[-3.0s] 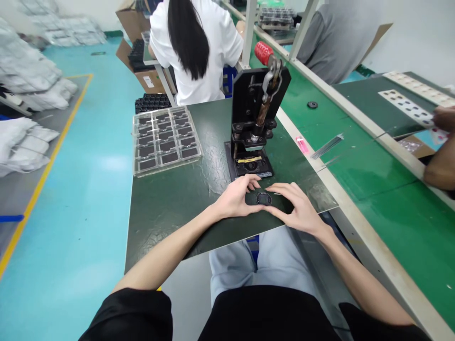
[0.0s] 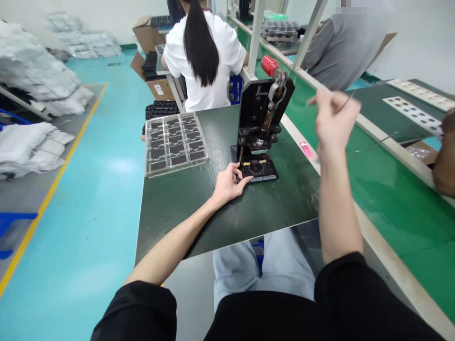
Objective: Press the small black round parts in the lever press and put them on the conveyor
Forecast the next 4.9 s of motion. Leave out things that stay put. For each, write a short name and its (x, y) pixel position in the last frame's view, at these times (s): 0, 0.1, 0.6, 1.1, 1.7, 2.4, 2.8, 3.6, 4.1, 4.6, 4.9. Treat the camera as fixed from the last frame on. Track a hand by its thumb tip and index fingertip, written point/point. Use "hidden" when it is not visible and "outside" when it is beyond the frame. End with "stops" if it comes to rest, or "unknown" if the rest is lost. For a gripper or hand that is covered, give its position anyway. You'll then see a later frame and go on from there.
small black round part: (257, 168) (257, 168) (255, 165) (380, 193) (363, 143) (401, 182) stops
small black round part: (343, 133) (343, 133) (343, 133) (343, 133) (343, 133) (377, 202) (270, 197) (261, 198) stops
thin stick tool: (346, 101) hidden hidden hidden hidden hidden hidden (274, 156) (268, 159) stops
left hand: (251, 178)/(241, 169) (250, 177)/(241, 169) (247, 176)/(239, 167) (246, 174)/(236, 165) (246, 175)/(237, 166) (273, 214)/(277, 203) (272, 211)/(269, 187) (266, 211)/(266, 187) stops
right hand: (304, 94)/(293, 117) (275, 140)/(279, 152) (246, 165)/(260, 165) (354, 194)/(368, 194) (344, 144)/(353, 140) (378, 207)/(367, 215) (279, 199)/(273, 202) (264, 155)/(260, 167) (257, 159)/(256, 167) stops

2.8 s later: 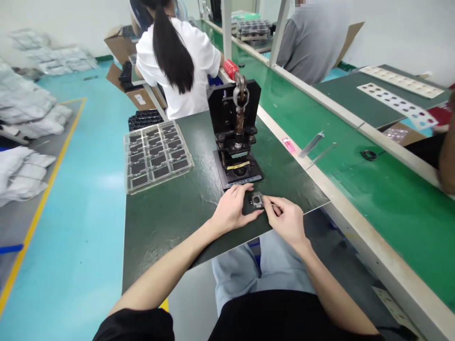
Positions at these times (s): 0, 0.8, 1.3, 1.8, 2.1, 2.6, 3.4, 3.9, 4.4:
thin stick tool: hidden (255, 157) (251, 160) (249, 159) (250, 159) (250, 159) (261, 152) (261, 186) (259, 187)
right hand: (266, 200)/(262, 203) (245, 158)/(245, 169) (240, 162)/(241, 170) (239, 164)/(240, 170) (239, 164)/(241, 170) (238, 163)/(241, 170) (249, 157)/(248, 163) (251, 191)/(258, 200) (253, 191)/(256, 200)

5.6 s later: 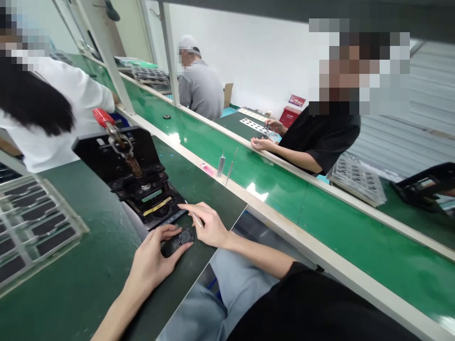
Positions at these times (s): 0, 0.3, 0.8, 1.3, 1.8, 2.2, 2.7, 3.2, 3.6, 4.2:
left hand: (189, 241)/(175, 231) (189, 240)/(176, 230) (190, 241)/(177, 231) (190, 242)/(178, 231) (188, 241)/(176, 229) (196, 246)/(181, 231) (197, 247)/(183, 232) (197, 247)/(182, 232) (193, 245)/(180, 231) (185, 244)/(176, 232)
right hand: (191, 216)/(177, 207) (189, 216)/(176, 199) (193, 213)/(182, 212) (188, 221)/(186, 219) (187, 219)/(189, 223) (187, 226)/(193, 228) (188, 228)/(194, 234) (188, 228)/(194, 234) (185, 229)/(191, 236) (183, 232)/(187, 236)

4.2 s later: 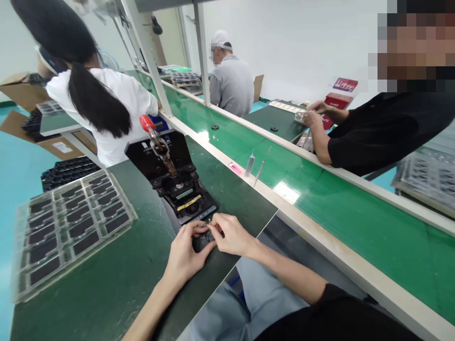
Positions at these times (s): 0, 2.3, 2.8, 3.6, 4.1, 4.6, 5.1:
small black round part: (203, 240) hidden hidden (206, 230) (190, 218) (193, 211) (197, 210)

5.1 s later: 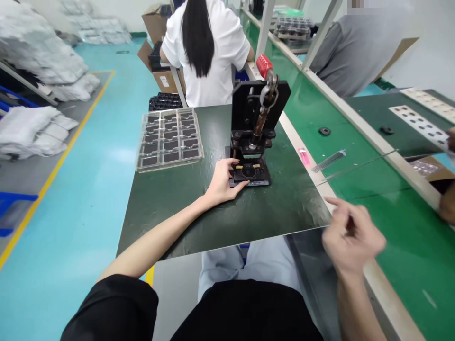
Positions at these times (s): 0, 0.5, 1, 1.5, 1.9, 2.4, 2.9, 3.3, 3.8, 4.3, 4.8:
small black round part: (247, 172) (249, 172) (249, 172) (249, 172) (246, 173) (297, 189) (376, 151) (359, 160) (398, 185) stops
small black round part: (324, 132) (324, 132) (324, 132) (324, 132) (324, 132) (324, 132) (324, 132) (389, 140) (326, 206) (247, 202) (248, 202)
press lever with red handle: (264, 65) (270, 101) (276, 140) (269, 98) (264, 65) stops
left hand: (246, 182)/(238, 163) (247, 183)/(231, 162) (247, 182)/(231, 163) (247, 183)/(231, 164) (243, 182)/(229, 164) (236, 180)/(226, 165) (235, 179)/(227, 166) (234, 179)/(229, 168) (249, 203)/(254, 199) (256, 209)/(256, 198) (254, 212)/(259, 202)

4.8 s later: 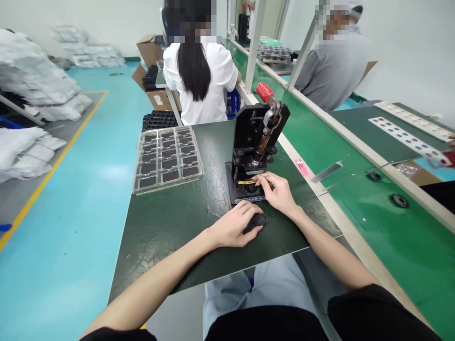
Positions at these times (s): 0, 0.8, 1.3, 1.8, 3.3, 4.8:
thin stick tool: (257, 178) (281, 178) (272, 205) (268, 207) (265, 206) hidden
left hand: (261, 228)/(265, 217) (264, 231)/(261, 213) (260, 229)/(262, 210) (260, 229)/(260, 211) (262, 229)/(259, 208) (247, 203)/(247, 200)
right hand: (259, 176)/(255, 187) (270, 181)/(264, 186) (266, 207)/(269, 217) (268, 206)/(268, 215) (267, 210)/(265, 203) (268, 229)/(266, 213)

